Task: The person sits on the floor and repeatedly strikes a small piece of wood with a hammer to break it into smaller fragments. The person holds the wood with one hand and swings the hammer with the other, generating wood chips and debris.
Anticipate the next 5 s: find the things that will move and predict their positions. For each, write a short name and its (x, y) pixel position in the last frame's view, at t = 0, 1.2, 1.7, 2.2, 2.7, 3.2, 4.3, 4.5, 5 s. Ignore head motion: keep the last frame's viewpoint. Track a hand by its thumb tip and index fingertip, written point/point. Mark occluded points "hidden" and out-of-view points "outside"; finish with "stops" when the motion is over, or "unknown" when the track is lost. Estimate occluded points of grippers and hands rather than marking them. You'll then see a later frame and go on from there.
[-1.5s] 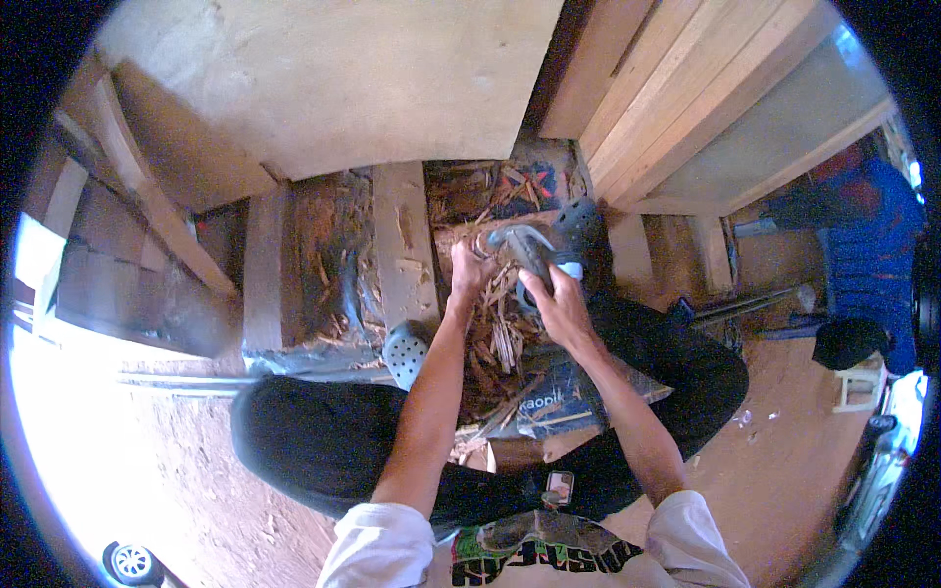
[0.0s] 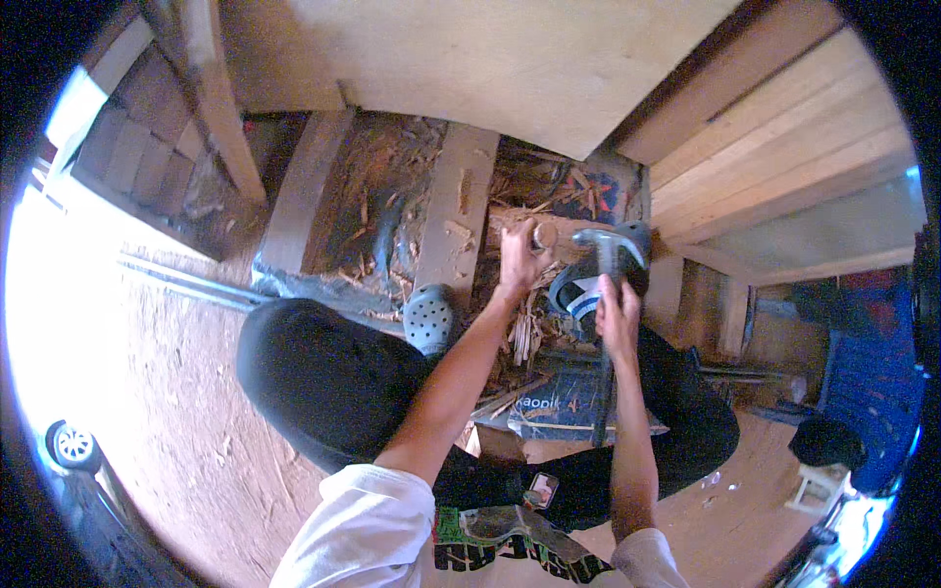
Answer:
metal claw hammer: (609, 316) (598, 323) (592, 314) (593, 317) (600, 334) (605, 337) (628, 346) stops
wooden-handled chisel: (541, 238) (557, 183) (547, 212) (534, 203) (490, 204) (460, 213) (526, 265) (523, 274) (526, 283)
left hand: (553, 246)/(539, 230) (560, 191)/(549, 187) (555, 214)/(546, 202) (545, 211)/(541, 211) (515, 203)/(502, 209) (476, 191)/(460, 197) (517, 280)/(530, 248) (509, 284)/(521, 259) (518, 297)/(525, 275)
right hand: (603, 280)/(599, 288) (606, 278)/(592, 296) (603, 278)/(589, 298) (603, 279)/(592, 301) (615, 279)/(601, 300) (622, 280)/(608, 298) (661, 289)/(641, 305) stops

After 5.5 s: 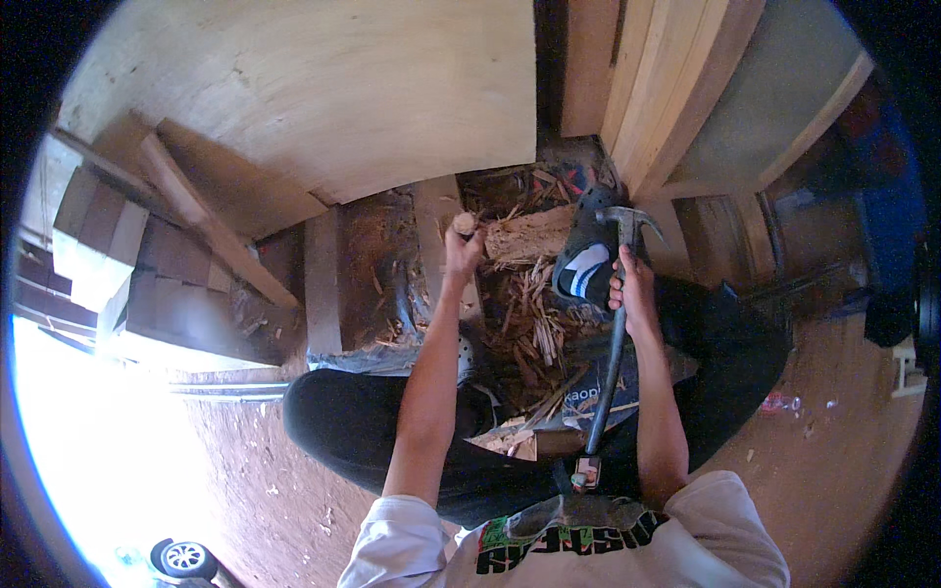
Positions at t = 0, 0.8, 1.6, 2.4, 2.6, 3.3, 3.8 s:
metal claw hammer: (620, 312) (615, 314) (623, 314) (620, 316) (619, 315) (599, 287) (541, 249)
wooden-handled chisel: (465, 228) (493, 240) (463, 241) (469, 245) (468, 248) (484, 237) (490, 233)
left hand: (483, 229)/(480, 223) (505, 232)/(496, 239) (481, 228)/(474, 240) (485, 236)/(471, 237) (488, 237)/(469, 236) (507, 236)/(498, 240) (513, 238)/(509, 237)
right hand: (623, 246)/(618, 268) (617, 251)/(613, 273) (626, 250)/(621, 271) (621, 252)/(619, 274) (621, 252)/(618, 274) (574, 225)/(581, 249) (511, 229)/(526, 218)

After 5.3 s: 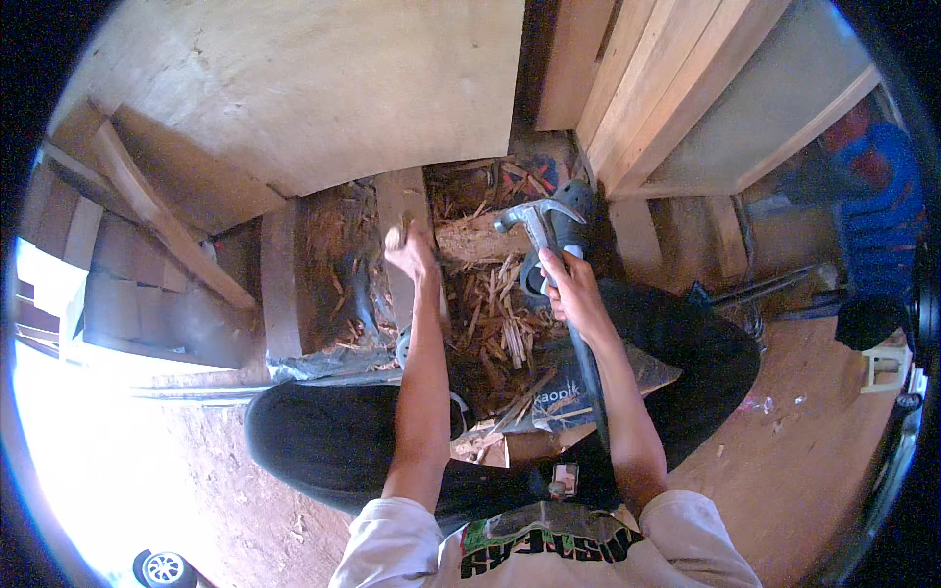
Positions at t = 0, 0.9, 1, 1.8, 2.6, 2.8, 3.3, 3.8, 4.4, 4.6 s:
metal claw hammer: (563, 301) (558, 304) (559, 304) (560, 304) (569, 287) (592, 225) (532, 280) (542, 292) (558, 338) (542, 335)
wooden-handled chisel: (398, 237) (438, 233) (439, 233) (446, 234) (458, 236) (460, 233) (461, 233) (467, 221) (393, 242) (393, 251)
left hand: (412, 222)/(409, 230) (459, 223)/(445, 231) (460, 224)/(446, 232) (460, 229)/(452, 234) (478, 231)/(469, 236) (480, 229)/(471, 239) (485, 233)/(482, 230) (484, 227)/(478, 229) (405, 227)/(405, 231) (404, 234)/(405, 240)
right hand: (544, 251)/(547, 277) (538, 257)/(541, 280) (538, 257)/(540, 280) (538, 257)/(541, 279) (532, 236)/(537, 249) (569, 205)/(568, 194) (504, 247)/(518, 250) (524, 252)/(526, 261) (560, 280)/(552, 293) (537, 295)/(536, 287)

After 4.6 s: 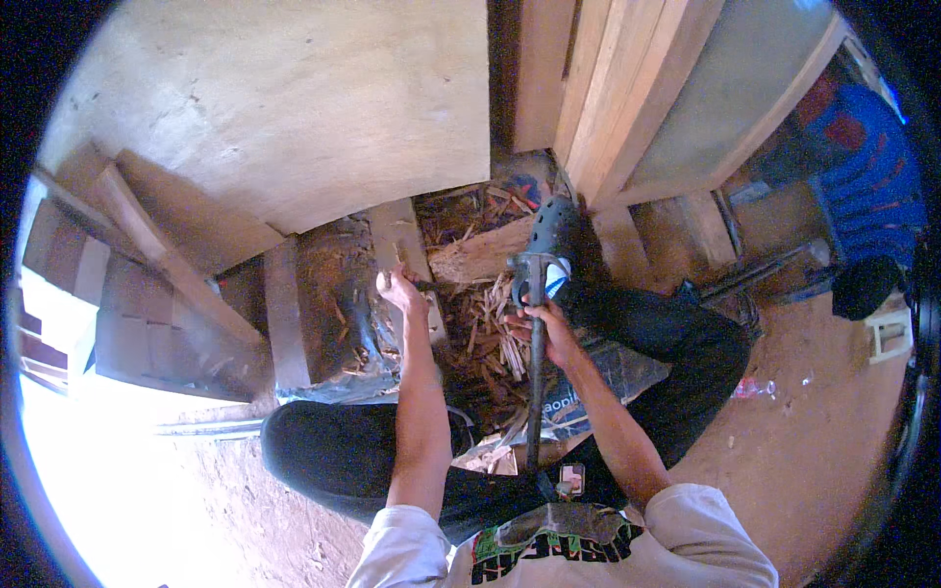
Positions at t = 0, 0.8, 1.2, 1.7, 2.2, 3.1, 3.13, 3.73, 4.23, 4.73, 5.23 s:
metal claw hammer: (537, 345) (549, 334) (555, 335) (547, 335) (548, 335) (553, 337) (553, 337) (555, 334) (554, 339) (550, 340) (549, 320)
wooden-handled chisel: (390, 279) (399, 260) (426, 269) (426, 269) (455, 283) (431, 269) (430, 270) (417, 269) (419, 257) (416, 262) (426, 263)
left hand: (398, 263)/(400, 268) (414, 241)/(413, 254) (437, 250)/(435, 268) (439, 254)/(426, 265) (465, 267)/(457, 278) (425, 246)/(423, 256) (426, 243)/(425, 253) (429, 251)/(429, 270) (432, 242)/(429, 258) (431, 245)/(429, 261) (445, 251)/(439, 260)
right hand: (528, 308)/(527, 301) (524, 307)/(529, 290) (531, 308)/(534, 295) (523, 311)/(527, 294) (523, 310)/(527, 297) (528, 314)/(533, 304) (529, 314)/(534, 304) (530, 310)/(535, 300) (529, 309)/(533, 299) (523, 308)/(534, 293) (517, 289)/(528, 281)

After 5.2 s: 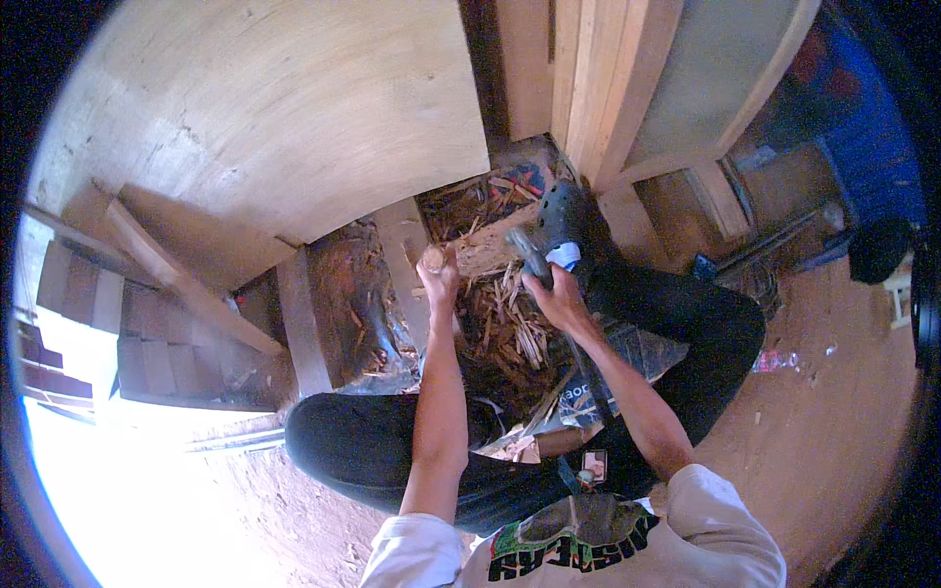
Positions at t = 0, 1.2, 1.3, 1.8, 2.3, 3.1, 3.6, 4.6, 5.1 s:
metal claw hammer: (560, 306) (488, 278) (488, 268) (485, 280) (487, 270) (494, 265) (509, 278) (528, 322) (543, 321)
wooden-handled chisel: (434, 260) (431, 262) (434, 258) (436, 266) (440, 256) (441, 256) (445, 259) (428, 210) (441, 253)
left hand: (451, 246)/(447, 256) (455, 251)/(455, 247) (458, 252)/(456, 247) (453, 245)/(454, 249) (456, 248)/(457, 251) (463, 255)/(461, 250) (463, 251)/(456, 249) (436, 209)/(432, 220) (444, 240)/(449, 249)
right hand: (525, 278)/(536, 268) (449, 265)/(465, 252) (448, 260)/(469, 253) (457, 269)/(476, 262) (450, 260)/(453, 241) (453, 260)/(477, 255) (477, 269)/(493, 278) (503, 285)/(514, 303) (517, 272)/(526, 290)

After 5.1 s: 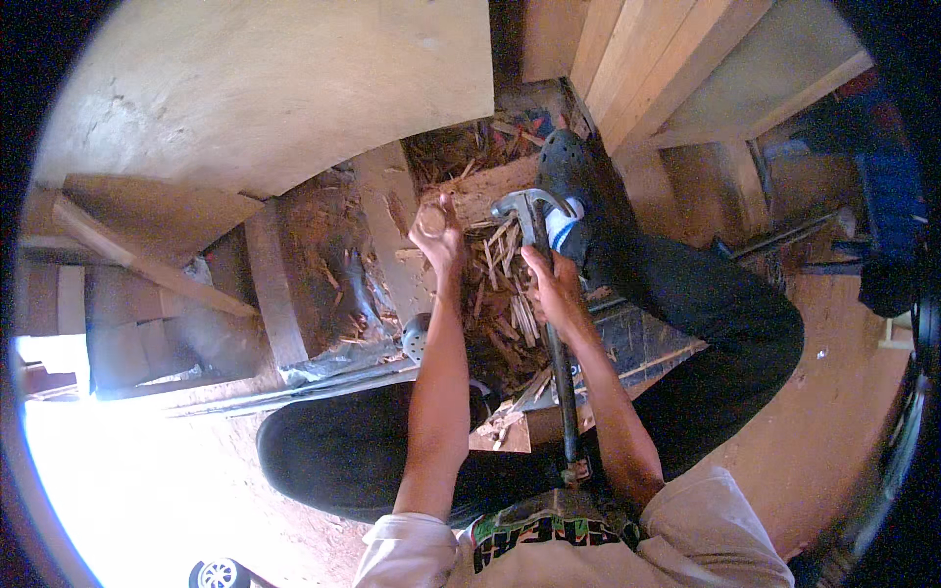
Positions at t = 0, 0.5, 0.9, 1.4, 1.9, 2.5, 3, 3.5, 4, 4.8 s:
metal claw hammer: (550, 309) (550, 308) (542, 281) (505, 268) (525, 271) (581, 309) (494, 301) (501, 304) (540, 307) (538, 328)
wooden-handled chisel: (432, 220) (431, 221) (432, 222) (443, 204) (443, 204) (435, 209) (404, 224) (404, 224) (427, 212) (421, 248)
left hand: (434, 197)/(440, 207) (448, 197)/(441, 206) (453, 225)/(414, 213) (395, 279)/(372, 273) (375, 276)/(356, 273) (469, 228)/(433, 192) (391, 263)/(366, 245) (417, 251)/(403, 228) (441, 224)/(421, 205) (446, 246)/(434, 243)
right hand: (524, 248)/(531, 267) (512, 255)/(520, 267) (506, 245)/(509, 244) (469, 254)/(492, 247) (527, 186)/(519, 218) (584, 228)/(569, 258) (462, 238)/(467, 268) (465, 240)/(470, 270) (541, 228)/(526, 259) (538, 244)/(528, 276)

